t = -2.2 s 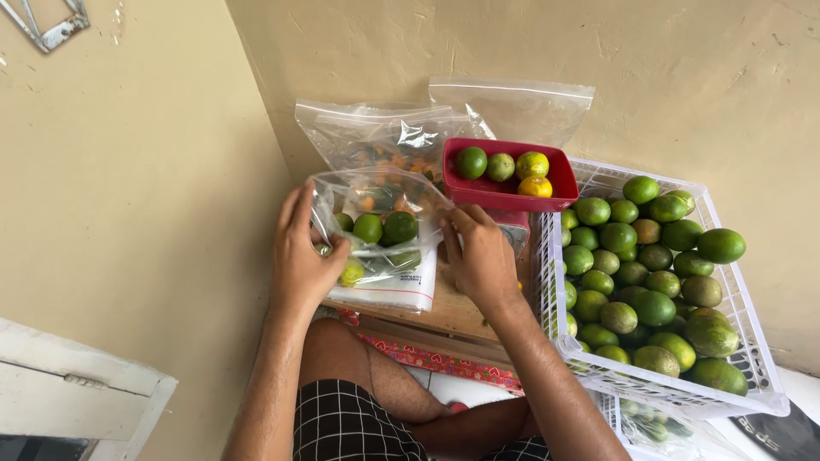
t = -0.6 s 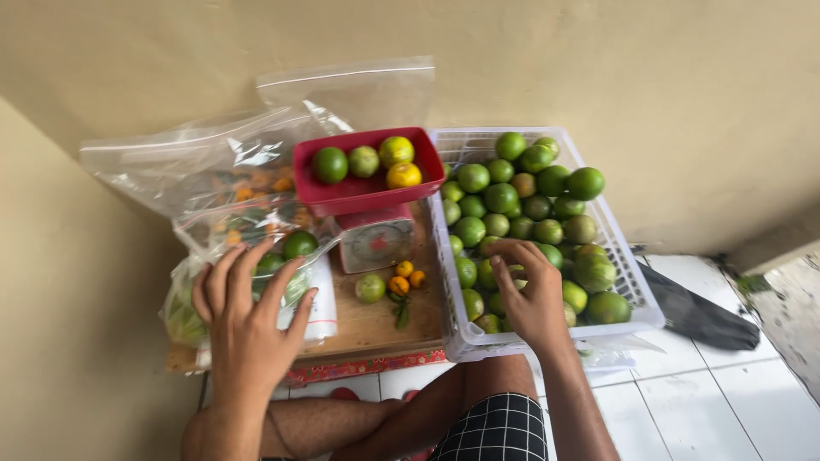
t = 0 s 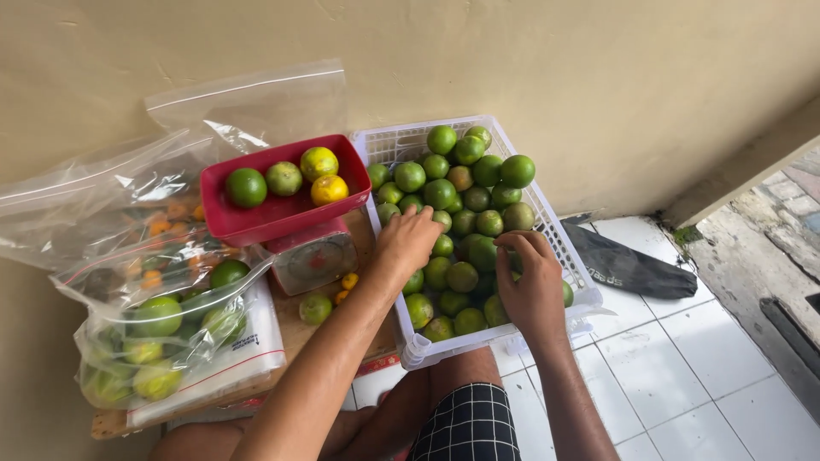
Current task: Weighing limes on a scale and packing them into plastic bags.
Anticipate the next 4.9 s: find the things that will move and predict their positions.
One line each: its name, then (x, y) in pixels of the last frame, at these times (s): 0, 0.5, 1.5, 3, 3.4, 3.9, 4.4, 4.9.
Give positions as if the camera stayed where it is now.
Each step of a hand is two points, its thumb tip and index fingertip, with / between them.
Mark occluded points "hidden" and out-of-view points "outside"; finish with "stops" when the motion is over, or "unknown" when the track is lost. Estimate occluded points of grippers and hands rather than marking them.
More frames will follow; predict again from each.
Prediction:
clear zip bag of limes: (164, 327) (164, 327) (164, 327) (159, 345) (126, 355) (125, 318) (111, 308) (128, 303)
small bright green lime: (441, 220) (452, 235) (458, 201) hidden hidden hidden hidden hidden
olive green lime: (463, 277) (463, 277) (478, 251) (146, 288) hidden hidden hidden hidden
left hand: (424, 250)/(437, 233) (448, 249)/(452, 223) (458, 215)/(455, 178) (114, 387)/(120, 346) (70, 388)/(27, 361) (26, 342)/outside (11, 315)/outside (62, 365)/(19, 310)
right hand: (503, 252)/(495, 244) (507, 250)/(499, 244) (467, 265)/(487, 236) (142, 311)/(142, 264) (136, 319)/(194, 315) (202, 216)/(196, 226) (200, 171)/(174, 190) (245, 234)/(201, 220)

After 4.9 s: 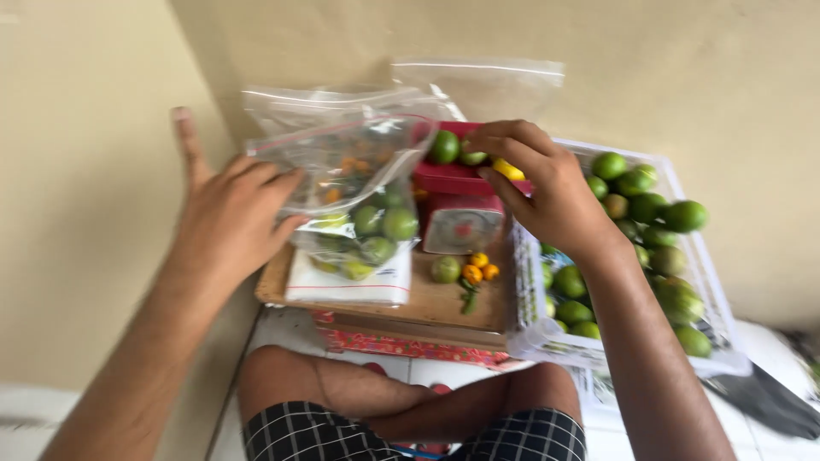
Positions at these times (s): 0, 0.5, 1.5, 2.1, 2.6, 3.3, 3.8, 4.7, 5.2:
clear zip bag of limes: (355, 199) (373, 197) (378, 205) (378, 205) (378, 205) (359, 234) (361, 234) (367, 243) (374, 236)
dull green lime: hidden hidden hidden hidden (590, 218) (350, 234) hidden hidden (582, 216)
left hand: (307, 223)/(300, 173) (334, 241)/(345, 200) (356, 255)/(353, 221) (338, 257)/(333, 227) (349, 272)/(340, 236) (307, 254)/(296, 233) (312, 254)/(299, 231) (320, 262)/(304, 243) (328, 259)/(306, 247)
right hand: (491, 169)/(472, 147) (615, 276)/(606, 267) (587, 243)/(564, 222) (589, 246)/(577, 230) (580, 233)/(601, 216) (358, 248)/(349, 236) (351, 256)/(352, 245) (345, 236)/(340, 227) (577, 237)/(594, 202)

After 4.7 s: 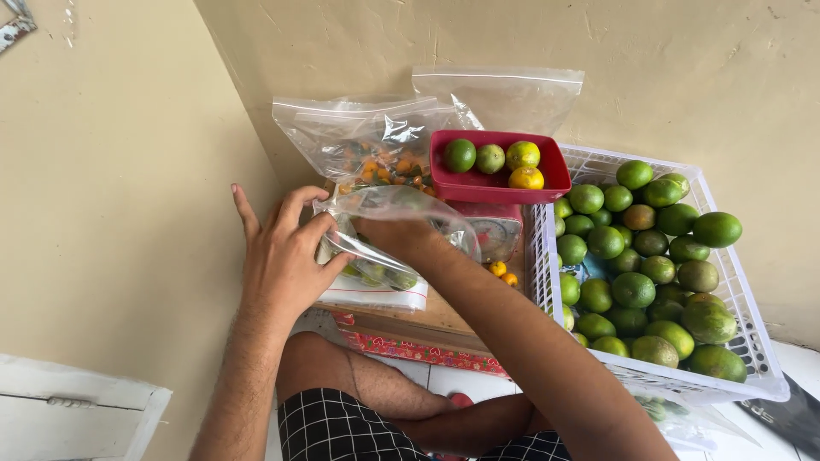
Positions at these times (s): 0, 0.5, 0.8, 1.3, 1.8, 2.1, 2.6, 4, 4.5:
yellow lime: (525, 179) (525, 179) (525, 179) (524, 178) (437, 214) (397, 237) (393, 244) (378, 249) (377, 254)
pale green lime: (489, 159) (489, 159) (489, 159) (489, 159) (489, 159) (489, 159) (491, 158) (464, 232) (412, 221)
dull green lime: hidden (605, 218) (611, 239) hidden hidden hidden hidden hidden hidden
left hand: (343, 258)/(329, 238) (351, 255)/(331, 242) (361, 248)/(338, 238) (358, 250)/(335, 241) (367, 242)/(337, 236) (355, 245)/(334, 238) (339, 231)/(314, 229) (350, 239)/(324, 237) (355, 242)/(336, 239)
right hand: (369, 235)/(364, 226) (598, 239)/(617, 205) (600, 250)/(611, 225) (507, 184)/(547, 157) (421, 227)/(414, 204) (409, 252)/(383, 221) (475, 166)/(468, 145) (445, 253)/(485, 212) (398, 231)/(411, 214)

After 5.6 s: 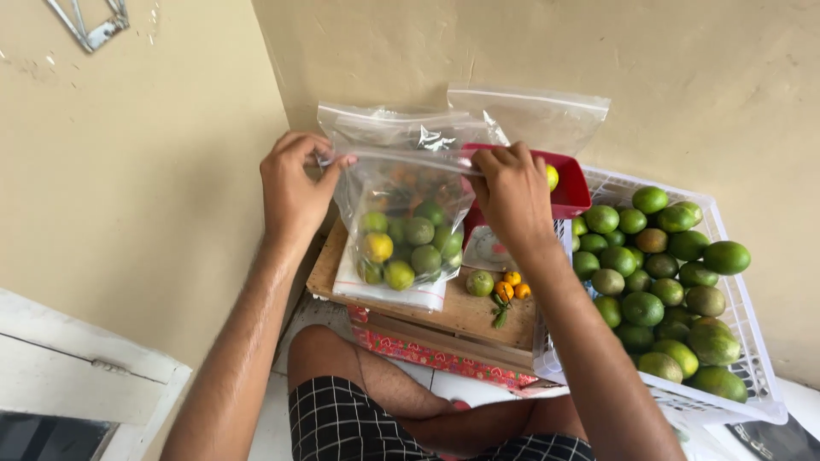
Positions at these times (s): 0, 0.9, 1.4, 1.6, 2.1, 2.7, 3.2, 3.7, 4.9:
clear zip bag of limes: (407, 224) (413, 232) (413, 230) (414, 233) (423, 238) stops
yellow lime: (377, 246) (400, 251) (401, 238) (400, 240) (400, 257) stops
yellow-green lime: (550, 177) (550, 177) (550, 177) (550, 177) (550, 177) (548, 185) (600, 277) (584, 294) (601, 234)
dark green lime: (501, 175) (501, 175) (501, 175) (501, 175) (501, 175) (516, 185) (491, 182) (448, 177) (517, 193)
left hand: (351, 158)/(333, 159) (359, 187)/(347, 181) (368, 176)/(364, 168) (369, 181)/(364, 174) (464, 263)/(464, 234) (517, 195)/(512, 176) (521, 199)/(515, 189) (459, 193)/(458, 149) (527, 186)/(532, 160)
right hand: (468, 170)/(476, 172) (582, 309)/(574, 297) (581, 316)/(574, 306) (581, 315)/(574, 306) (589, 314)/(576, 306) (542, 196)/(556, 182) (590, 288)/(603, 272) (577, 304)/(590, 285) (591, 250)/(612, 214)

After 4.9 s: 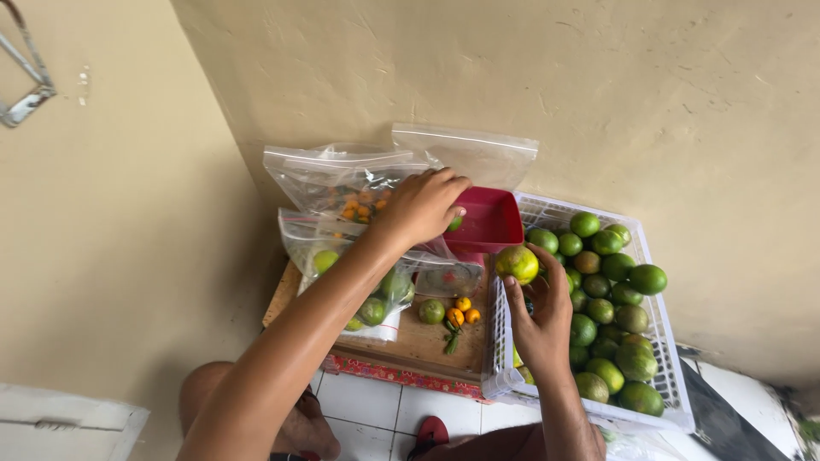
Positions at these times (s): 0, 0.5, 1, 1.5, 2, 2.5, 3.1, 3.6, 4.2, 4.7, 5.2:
clear zip bag of limes: (359, 275) (359, 275) (351, 284) (362, 271) (368, 267) (364, 269) (358, 276) (354, 275) outside outside outside
yellow lime: (343, 288) (343, 288) (341, 286) (341, 286) (340, 288) (333, 297) (342, 293) (343, 296) outside outside outside
yellow-green lime: (516, 265) (392, 264) (367, 283) (376, 290) (386, 297) (386, 298) (386, 298) (397, 298) outside outside outside
dark green lime: (454, 220) (447, 212) (447, 212) (447, 212) (451, 207) (360, 266) (382, 261) (388, 262) hidden hidden hidden
left hand: (461, 214)/(466, 189) (370, 336)/(376, 311) (323, 303)/(317, 293) (317, 298)/(311, 297) (317, 292)/(311, 290) (319, 289)/(312, 284) (294, 259)/(283, 253) (270, 221)/(246, 229) (325, 411)/(302, 429) (210, 433)/(190, 460) outside
right hand: (511, 278)/(530, 244) (390, 284)/(395, 237) (370, 300)/(369, 267) (412, 265)/(397, 210) (462, 214)/(441, 198) (354, 276)/(352, 254) (431, 276)/(438, 249) (464, 228)/(456, 229) (518, 417)/(518, 425) (431, 417)/(419, 426) outside/(407, 430)

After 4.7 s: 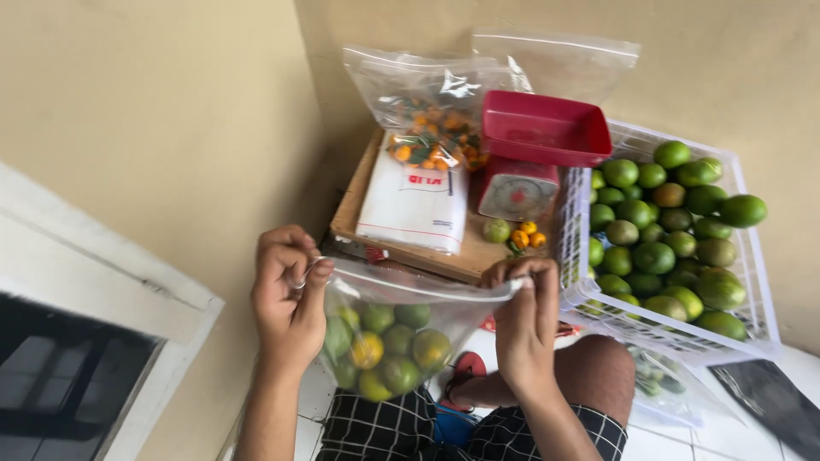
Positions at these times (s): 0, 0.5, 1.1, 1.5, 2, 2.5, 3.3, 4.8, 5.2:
clear zip bag of limes: (391, 330) (381, 351) (401, 343) (438, 331) (418, 329) (389, 322) (367, 321) (570, 305) (758, 324)
yellow lime: (366, 350) (357, 376) (374, 361) (414, 346) (397, 351) (367, 354) (362, 333) hidden hidden
yellow-green lime: (430, 348) (430, 367) (450, 362) (487, 358) hidden hidden hidden hidden hidden
left hand: (320, 262)/(300, 285) (303, 312)/(293, 307) (323, 290)/(289, 275) (352, 272)/(352, 257) (350, 260)/(344, 235) (295, 277)/(300, 274) (278, 267)/(277, 268) unknown
right hand: (524, 278)/(512, 286) (469, 321)/(497, 292) (506, 312)/(510, 295) (561, 302)/(558, 290) (372, 274)/(370, 254) (309, 266)/(309, 259) (393, 270)/(391, 271) (589, 335)/(585, 280) outside/(730, 363)

